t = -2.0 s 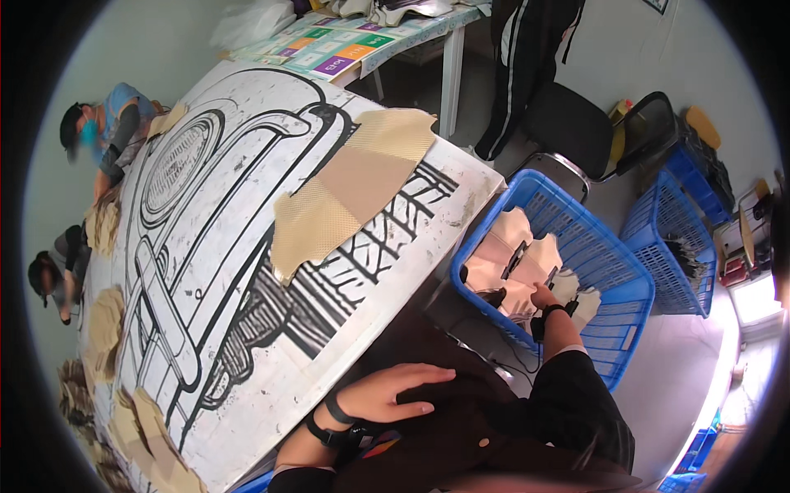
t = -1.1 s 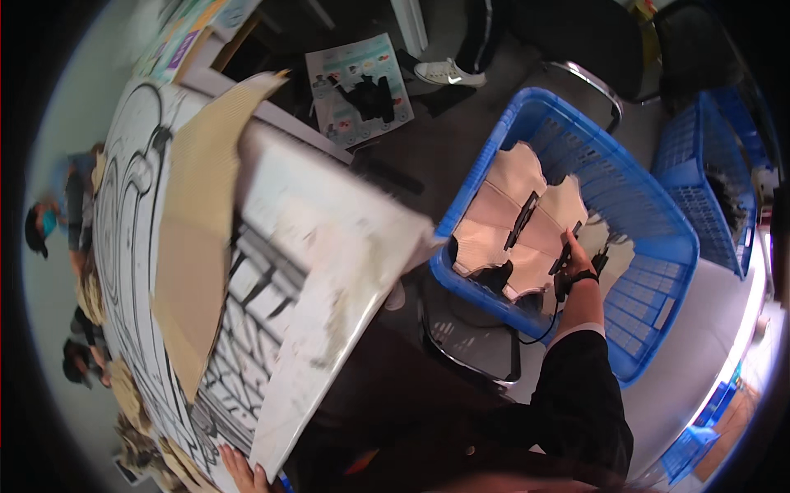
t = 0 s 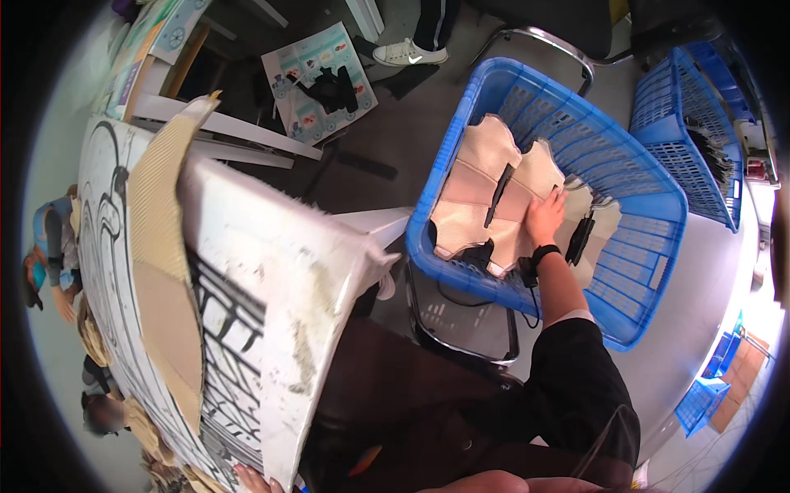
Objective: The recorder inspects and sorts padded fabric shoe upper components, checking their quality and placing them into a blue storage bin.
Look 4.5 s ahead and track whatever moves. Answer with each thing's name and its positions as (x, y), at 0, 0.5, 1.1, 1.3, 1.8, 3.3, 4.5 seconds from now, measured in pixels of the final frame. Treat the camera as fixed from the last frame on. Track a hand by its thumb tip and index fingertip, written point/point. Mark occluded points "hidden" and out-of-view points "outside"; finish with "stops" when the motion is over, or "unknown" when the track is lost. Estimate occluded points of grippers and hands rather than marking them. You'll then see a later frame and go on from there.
left hand: (289, 486)/(274, 475) (283, 479)/(275, 469) outside/(284, 480) outside/(286, 486) (319, 482)/(312, 464) (201, 477)/(198, 479) (237, 490)/(214, 459)
right hand: (534, 197)/(557, 189) (468, 209)/(477, 184) unknown

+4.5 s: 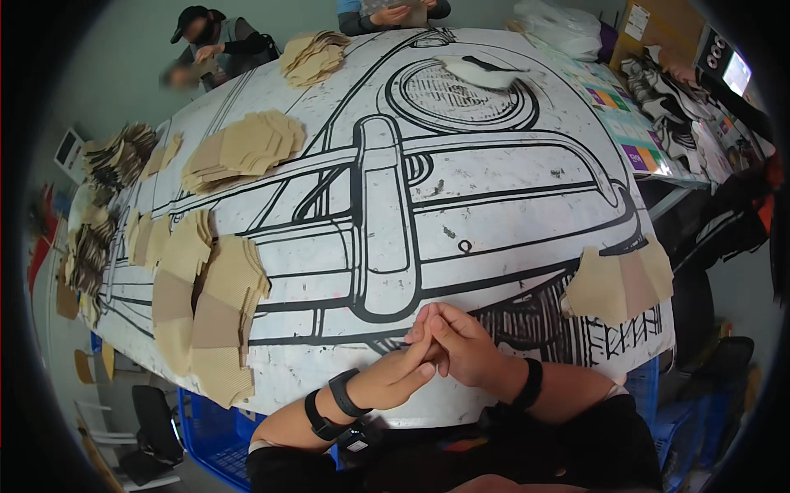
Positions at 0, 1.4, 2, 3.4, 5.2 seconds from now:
white shoe upper with black padded collar: (484, 71) (479, 75) (428, 257) (449, 345) (449, 345)
beige mesh lining with tan center panel: (220, 323) (220, 323) (220, 323) (222, 306) (121, 338)
left hand: (433, 369)/(440, 320) (387, 293)/(392, 302) (318, 275)/(324, 280) (215, 320)/(198, 309) (125, 387)/(116, 364)
right hand: (433, 313)/(414, 325) (521, 105)/(522, 108) (488, 366)/(481, 359) (570, 352)/(574, 351) (592, 353)/(594, 346)

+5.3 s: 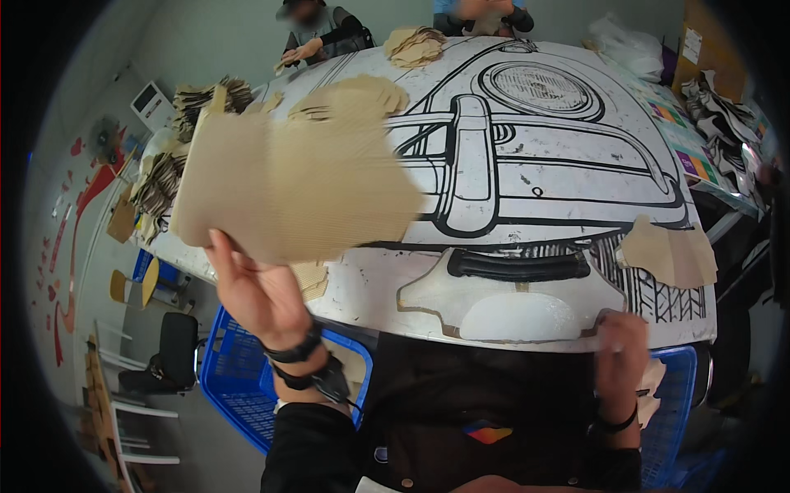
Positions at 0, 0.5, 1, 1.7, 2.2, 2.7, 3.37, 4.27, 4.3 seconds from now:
beige mesh lining with tan center panel: (235, 182) (466, 262) (496, 301) (502, 303) (500, 308) (506, 297) (518, 293) (521, 302) (521, 302)
left hand: (208, 242)/(209, 208) (439, 323)/(402, 265) (459, 349)/(454, 305) (467, 339)/(471, 318) (453, 336)/(454, 316) (462, 337)/(463, 315) (475, 327)/(474, 294) (481, 336)/(488, 309) (482, 336)/(488, 310)
right hand: (602, 340)/(603, 328) (497, 325)/(507, 287) (540, 336)/(550, 304) (542, 334)/(558, 297) (547, 331)/(553, 306) (549, 324)/(561, 290) (545, 332)/(556, 302) (547, 342)/(547, 317) (545, 341)/(547, 316)

